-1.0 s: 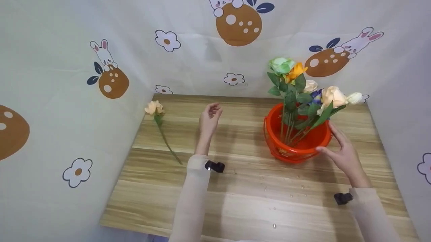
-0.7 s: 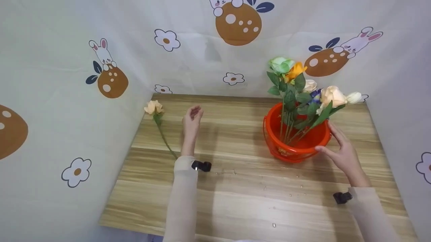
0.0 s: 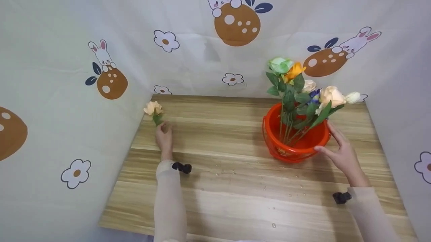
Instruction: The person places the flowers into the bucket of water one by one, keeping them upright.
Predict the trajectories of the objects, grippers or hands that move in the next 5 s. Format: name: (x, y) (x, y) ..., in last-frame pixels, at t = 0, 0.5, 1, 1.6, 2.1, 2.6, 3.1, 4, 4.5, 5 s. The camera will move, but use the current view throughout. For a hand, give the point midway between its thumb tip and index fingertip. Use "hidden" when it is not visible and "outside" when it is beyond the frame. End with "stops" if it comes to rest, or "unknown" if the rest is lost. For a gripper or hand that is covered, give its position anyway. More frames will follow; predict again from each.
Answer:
peach rose with green stem: (157, 119) (157, 120) (160, 121) (165, 114) (171, 101) (172, 91) (185, 100) (229, 117) (262, 80) (285, 82)
left hand: (166, 126) (157, 135) (161, 135) (170, 128) (174, 119) (179, 113) (188, 112) (223, 109) (258, 105) (276, 110)

